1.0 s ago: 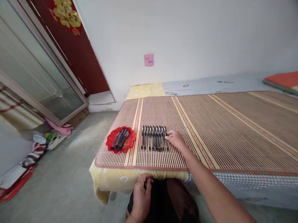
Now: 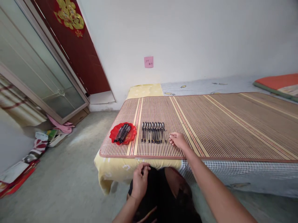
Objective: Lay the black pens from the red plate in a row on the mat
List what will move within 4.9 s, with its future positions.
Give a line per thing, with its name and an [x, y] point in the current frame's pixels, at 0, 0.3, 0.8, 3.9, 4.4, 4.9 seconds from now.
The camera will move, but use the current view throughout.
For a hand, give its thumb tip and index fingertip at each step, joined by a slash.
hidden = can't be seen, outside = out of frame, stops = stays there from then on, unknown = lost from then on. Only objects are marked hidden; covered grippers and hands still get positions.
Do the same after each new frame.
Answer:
left hand: [147, 166]/[150, 166] [135, 171]/[137, 170] [96, 185]/[99, 183] [156, 190]/[155, 194] [156, 160]/[156, 163] [149, 144]/[149, 149]
right hand: [169, 136]/[168, 134] [180, 151]/[178, 150] unknown

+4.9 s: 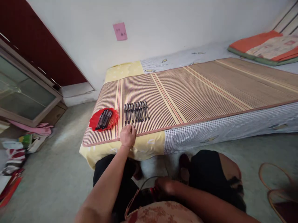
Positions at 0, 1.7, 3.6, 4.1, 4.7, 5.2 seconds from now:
right hand: [160, 199]/[160, 197] [162, 195]/[159, 191] [198, 170]/[200, 179] [157, 121]/[154, 122] [148, 108]/[145, 109] [153, 106]/[152, 107]

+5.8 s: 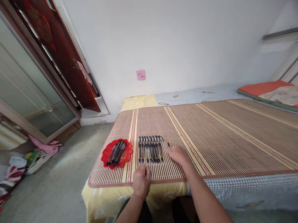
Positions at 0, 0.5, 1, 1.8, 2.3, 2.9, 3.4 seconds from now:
black pen: [169, 147] [165, 136] [168, 134] [141, 146] [120, 154] hidden hidden
left hand: [146, 166]/[148, 173] [146, 167]/[148, 174] [146, 169]/[149, 174] [148, 170]/[151, 166] [146, 168]/[149, 174] stops
right hand: [169, 151]/[172, 151] [162, 139]/[165, 140] [161, 138]/[163, 138] unknown

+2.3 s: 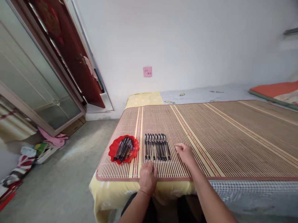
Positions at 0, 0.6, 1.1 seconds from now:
right hand: [178, 146]/[175, 145] [170, 140]/[168, 140] [166, 137]/[168, 139]

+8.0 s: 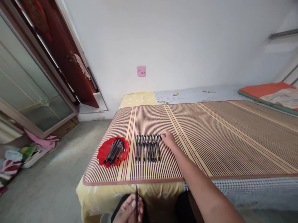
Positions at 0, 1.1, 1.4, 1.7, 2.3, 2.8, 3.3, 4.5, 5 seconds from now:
black pen: hidden [152, 186] [152, 185] [153, 182] [154, 183] [154, 183] [150, 188] [160, 150] [159, 151]
thin pen refill with black tip: hidden hidden hidden hidden hidden hidden [173, 164] [163, 151] [165, 151]
right hand: [162, 135]/[160, 136] [156, 168]/[154, 172] [157, 166]/[156, 170] [157, 167]/[154, 169] [158, 169]/[154, 171] [159, 168]/[156, 167] [178, 154]/[176, 153] [165, 143]/[164, 143] [163, 143]/[162, 143]

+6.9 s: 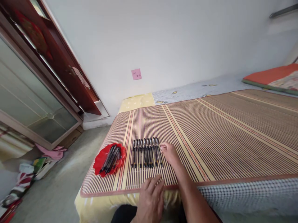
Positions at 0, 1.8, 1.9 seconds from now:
right hand: [161, 147]/[158, 145] [166, 142]/[164, 143] [167, 142]/[165, 143]

